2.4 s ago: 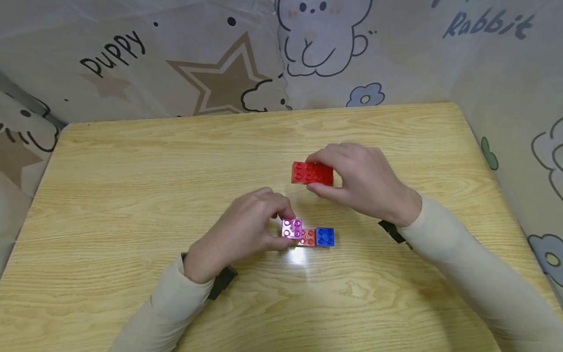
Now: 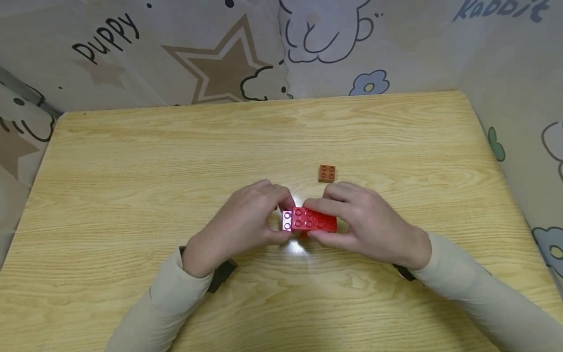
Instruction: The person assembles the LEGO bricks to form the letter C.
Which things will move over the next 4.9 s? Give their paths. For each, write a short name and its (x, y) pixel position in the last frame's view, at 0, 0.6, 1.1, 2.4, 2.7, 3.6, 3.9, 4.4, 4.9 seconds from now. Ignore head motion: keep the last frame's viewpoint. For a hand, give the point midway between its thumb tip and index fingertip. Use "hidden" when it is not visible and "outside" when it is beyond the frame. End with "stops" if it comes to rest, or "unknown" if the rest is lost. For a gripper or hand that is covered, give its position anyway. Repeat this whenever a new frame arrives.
right hand: (306, 220) (306, 221) (306, 221) (305, 224) (305, 223) (329, 186) (329, 174) (320, 175) (326, 180)

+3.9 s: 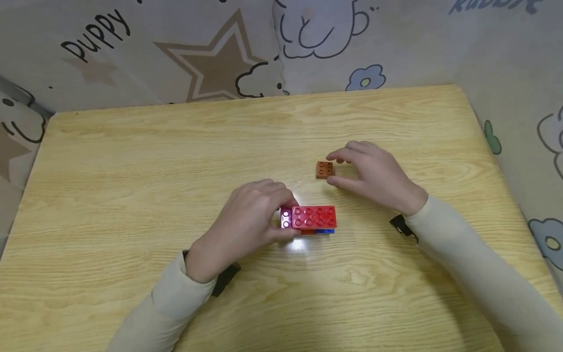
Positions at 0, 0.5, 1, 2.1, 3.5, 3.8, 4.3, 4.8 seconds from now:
small brown LEGO brick: (324, 169) (325, 169) (331, 174) (339, 215) stops
right hand: (327, 170) (318, 172) (323, 176) (325, 219) (322, 220) (325, 220) (323, 219) (323, 214)

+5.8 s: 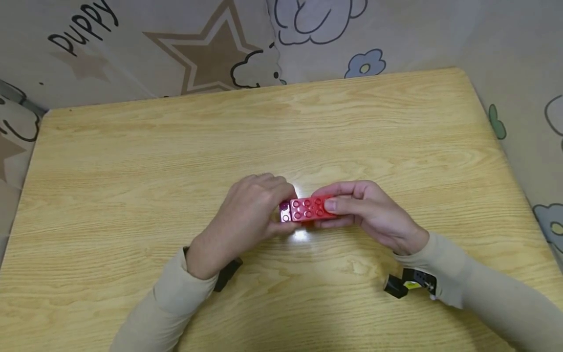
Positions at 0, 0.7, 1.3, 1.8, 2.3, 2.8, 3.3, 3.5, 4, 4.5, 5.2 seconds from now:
long red LEGO brick: (313, 208) (313, 207) (313, 207) (312, 207) (310, 191) (308, 178) (307, 168) (306, 163) (307, 156) (304, 154) (302, 156)
small brown LEGO brick: hidden (338, 209) (338, 207) (338, 206) (334, 196) (330, 187) (327, 179) (326, 173) (325, 167) (322, 164) (318, 166)
multicolored LEGO brick assembly: (296, 220) (296, 219) (298, 219) (298, 218) (299, 212) (298, 207) (297, 201) (297, 198) (297, 193) stops
left hand: (297, 217) (295, 217) (295, 216) (295, 215) (293, 202) (293, 187) (291, 174) (291, 170) (291, 163) (288, 164) (286, 165)
right hand: (317, 201) (321, 193) (324, 216) (322, 217) (322, 211) (323, 207) (326, 208) (323, 203) (323, 197) stops

